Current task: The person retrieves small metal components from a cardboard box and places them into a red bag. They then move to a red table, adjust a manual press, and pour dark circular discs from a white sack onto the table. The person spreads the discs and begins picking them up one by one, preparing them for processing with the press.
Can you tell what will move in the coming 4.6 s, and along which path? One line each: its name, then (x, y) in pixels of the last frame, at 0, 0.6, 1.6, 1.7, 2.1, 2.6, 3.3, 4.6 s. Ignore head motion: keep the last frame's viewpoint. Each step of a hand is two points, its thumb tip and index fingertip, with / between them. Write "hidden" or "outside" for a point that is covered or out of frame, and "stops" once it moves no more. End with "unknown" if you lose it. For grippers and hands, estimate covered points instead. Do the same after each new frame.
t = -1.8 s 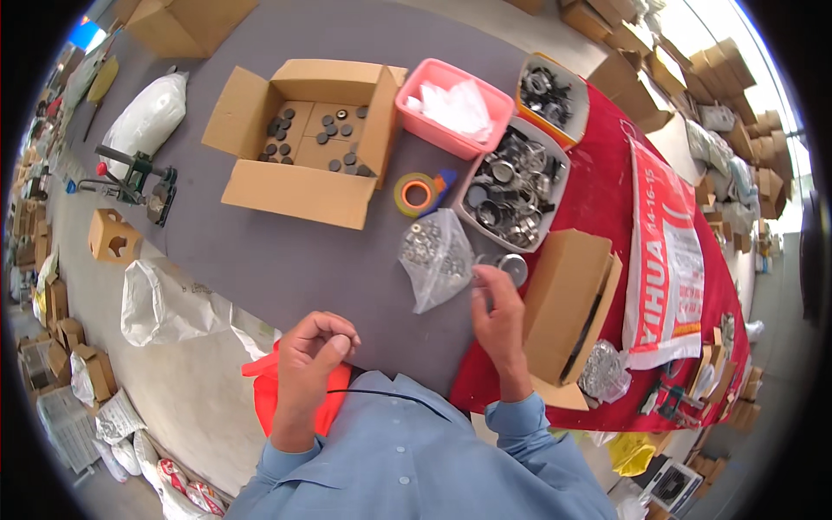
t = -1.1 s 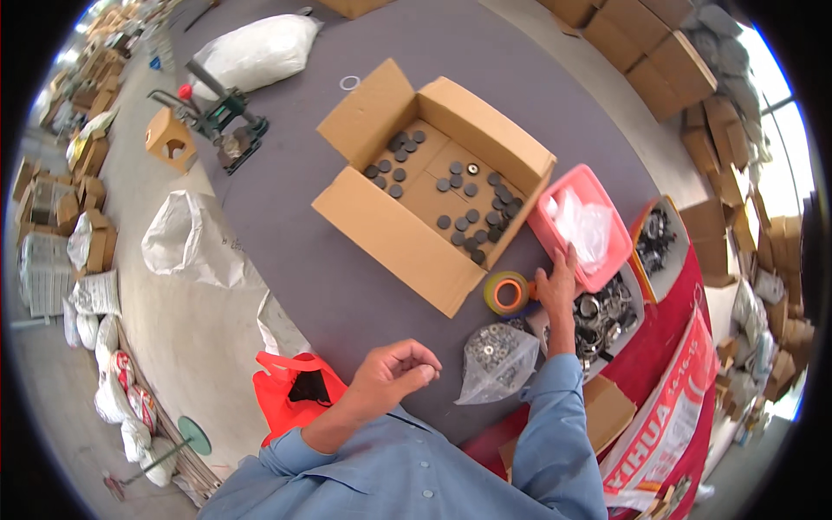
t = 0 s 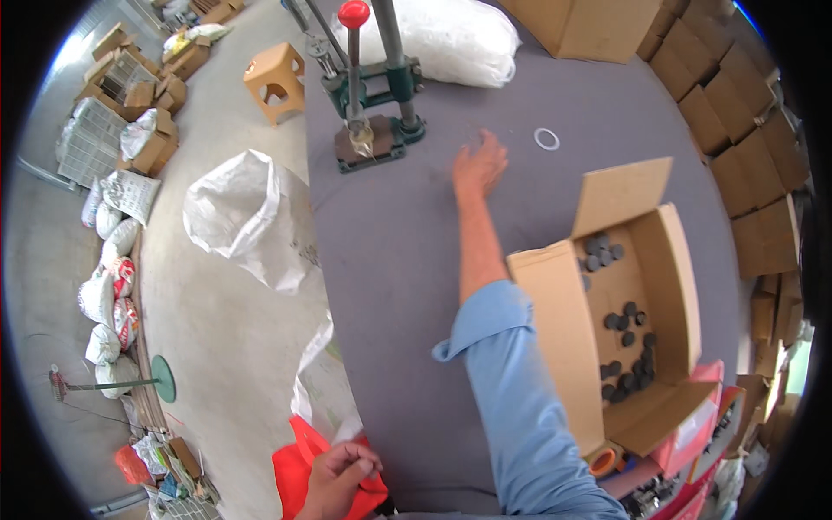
red fabric tote bag: (302, 474) (303, 452) (267, 460) (259, 459) (227, 485) (152, 510) (106, 484) hidden
thin rubber band: hidden (471, 132) (477, 148) (487, 151) (392, 315) outside outside hidden
left hand: (367, 467)/(373, 464) (362, 444)/(368, 443) (313, 460)/(322, 461) (312, 462)/(320, 464) (274, 470)/(265, 448) outside (140, 517)/(143, 519) unknown
right hand: (462, 150)/(481, 135) (469, 141)/(475, 137) (475, 148)/(483, 149) (479, 151)/(486, 155) (307, 439)/(309, 432) outside outside unknown

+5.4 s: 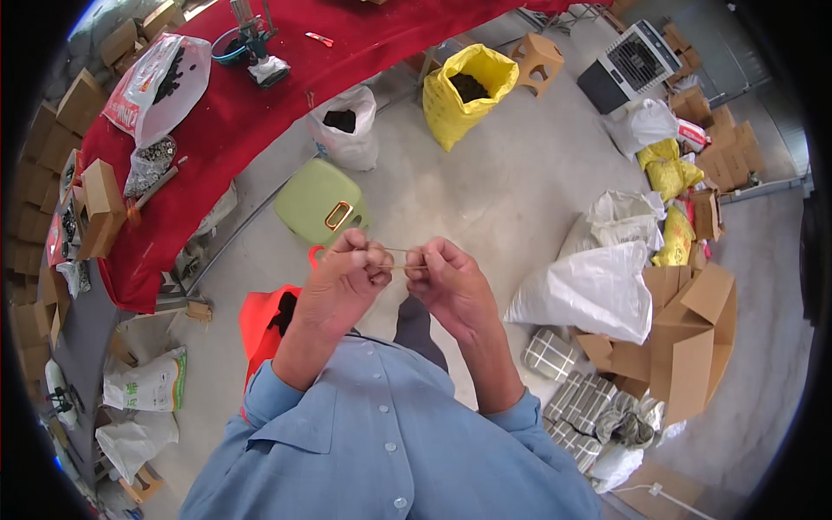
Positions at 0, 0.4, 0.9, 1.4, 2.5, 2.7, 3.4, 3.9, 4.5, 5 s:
red fabric tote bag: (268, 330) (319, 293) (339, 271) (312, 202) (392, 68) (392, 50) outside outside outside outside
thin rubber band: (398, 259) (469, 196) (416, 134) hidden hidden hidden hidden hidden hidden hidden
left hand: (360, 261)/(363, 251) (434, 184)/(430, 181) (410, 136)/(404, 133) (344, 78)/(341, 73) (376, 26)/(374, 27) (386, 5)/(387, 5) outside (351, 63)/(343, 64) (286, 97)/(287, 99) (262, 129)/(263, 131)
right hand: (431, 256)/(428, 266) (490, 186)/(488, 195) (416, 129)/(416, 134) (363, 152)/(356, 149) (393, 21)/(403, 32) (404, 5)/(414, 13) outside outside outside outside

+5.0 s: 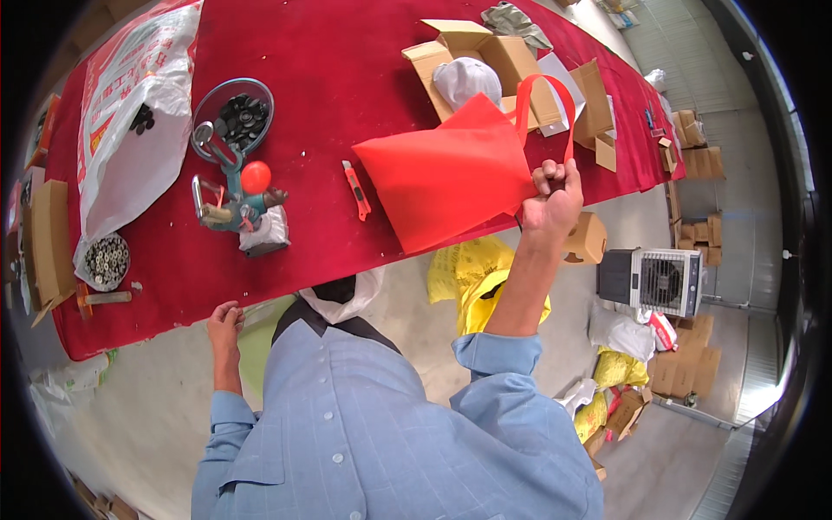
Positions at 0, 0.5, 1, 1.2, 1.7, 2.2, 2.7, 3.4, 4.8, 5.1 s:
red fabric tote bag: (449, 175) (427, 182) stops
left hand: (233, 308)/(235, 302) (210, 341)/(208, 330) (183, 288)/(178, 277) (191, 295)/(184, 282) (187, 291)/(179, 277) (188, 294)/(179, 280) (185, 300)/(178, 288) (176, 299)/(168, 278) (237, 244)/(239, 244) (239, 231)/(238, 232)
right hand: (574, 161)/(563, 174) (556, 202)/(590, 190) (318, 335)/(325, 331) (314, 328)/(320, 329) (289, 321)/(290, 315) (272, 333)/(265, 324) (285, 336)/(283, 325) (245, 328)/(243, 321) (286, 241)/(287, 240) (294, 224)/(296, 223)

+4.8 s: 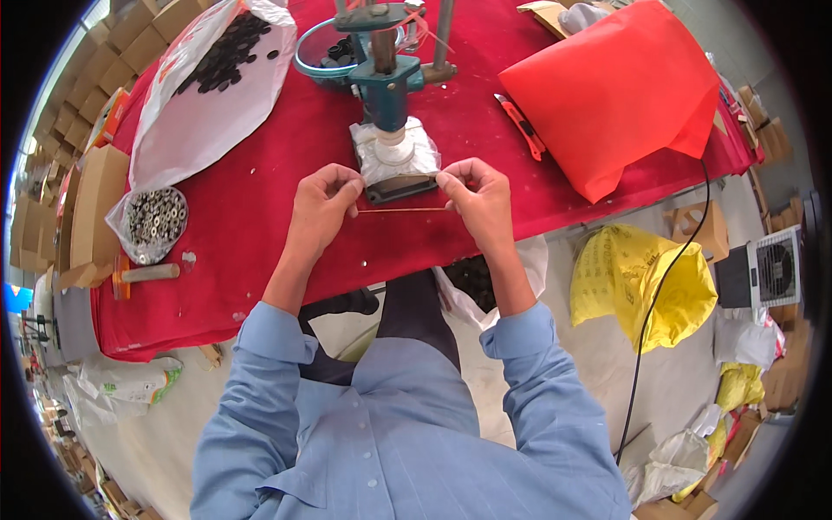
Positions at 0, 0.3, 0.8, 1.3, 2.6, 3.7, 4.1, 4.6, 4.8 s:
thin rubber band: (402, 208) (402, 195) (402, 186) (440, 179) (470, 222) (500, 199) (504, 234) (427, 340) (428, 347)
teal manual press with cloth-wrapped base: (386, 91) (386, 91) (386, 91) (386, 91) (385, 96) (403, 190) (414, 199) (419, 203) (419, 203)
left hand: (359, 184)/(362, 186) (360, 177)/(358, 179) (353, 197)/(349, 187) (358, 185)/(343, 126) (409, 111)/(374, 80) (424, 205)/(391, 151) (408, 228)/(357, 176) (428, 349)/(430, 331) (415, 348)/(423, 344)
right hand: (442, 176)/(442, 179) (445, 168)/(447, 168) (447, 177)/(447, 170) (450, 178)/(445, 165) (473, 205)/(466, 196) (501, 201)/(503, 186) (510, 227)/(499, 222) (431, 333)/(433, 325) (432, 336)/(432, 333)

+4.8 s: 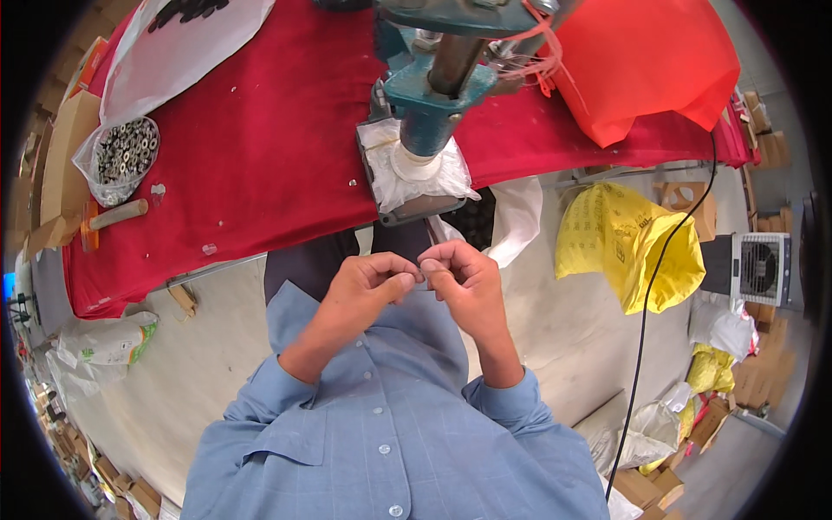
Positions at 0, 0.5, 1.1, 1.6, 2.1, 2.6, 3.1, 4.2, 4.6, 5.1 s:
thin rubber band: (421, 281) (420, 211) (418, 187) (416, 186) (424, 189) (421, 191) (419, 198) (421, 200) (418, 199) (404, 202)
teal manual press with cloth-wrapped base: (429, 104) (429, 104) (429, 104) (429, 104) (429, 104) (434, 106) (434, 110) (437, 122) stops
left hand: (407, 281)/(416, 277) (340, 197)/(347, 204) (359, 194)/(359, 195) (362, 198)/(359, 195) (361, 221)/(360, 222) (389, 219)/(395, 208) (387, 223)/(390, 209) (379, 223)/(376, 217) (377, 214)/(360, 219) (372, 190)/(369, 208)
right hand: (426, 267)/(426, 265) (509, 197)/(499, 204) (473, 179)/(470, 183) (469, 174)/(471, 174) (492, 177)/(488, 182) (466, 196)/(451, 189) (463, 205)/(447, 195) (460, 217)/(469, 200) (465, 196)/(479, 186) (385, 239)/(388, 213)

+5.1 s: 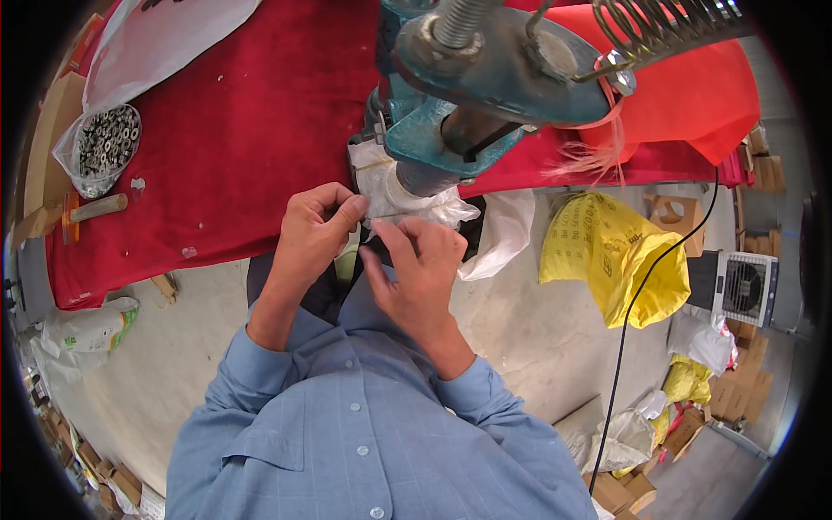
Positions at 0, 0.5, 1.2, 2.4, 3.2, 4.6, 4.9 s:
teal manual press with cloth-wrapped base: (439, 136) (439, 136) (425, 137) (392, 135) (416, 129) (463, 136) (453, 120)
left hand: (364, 198)/(359, 217) (376, 199)/(359, 216) (372, 258)/(382, 217) (356, 262)/(362, 226) (388, 250)/(398, 226) (361, 143)/(350, 146) (359, 133)/(350, 138)
right hand: (374, 252)/(380, 228) (380, 252)/(371, 236) (443, 243)/(449, 214) (441, 229)/(456, 207) (421, 246)/(428, 224) (447, 149)/(449, 127) (450, 139)/(452, 131)

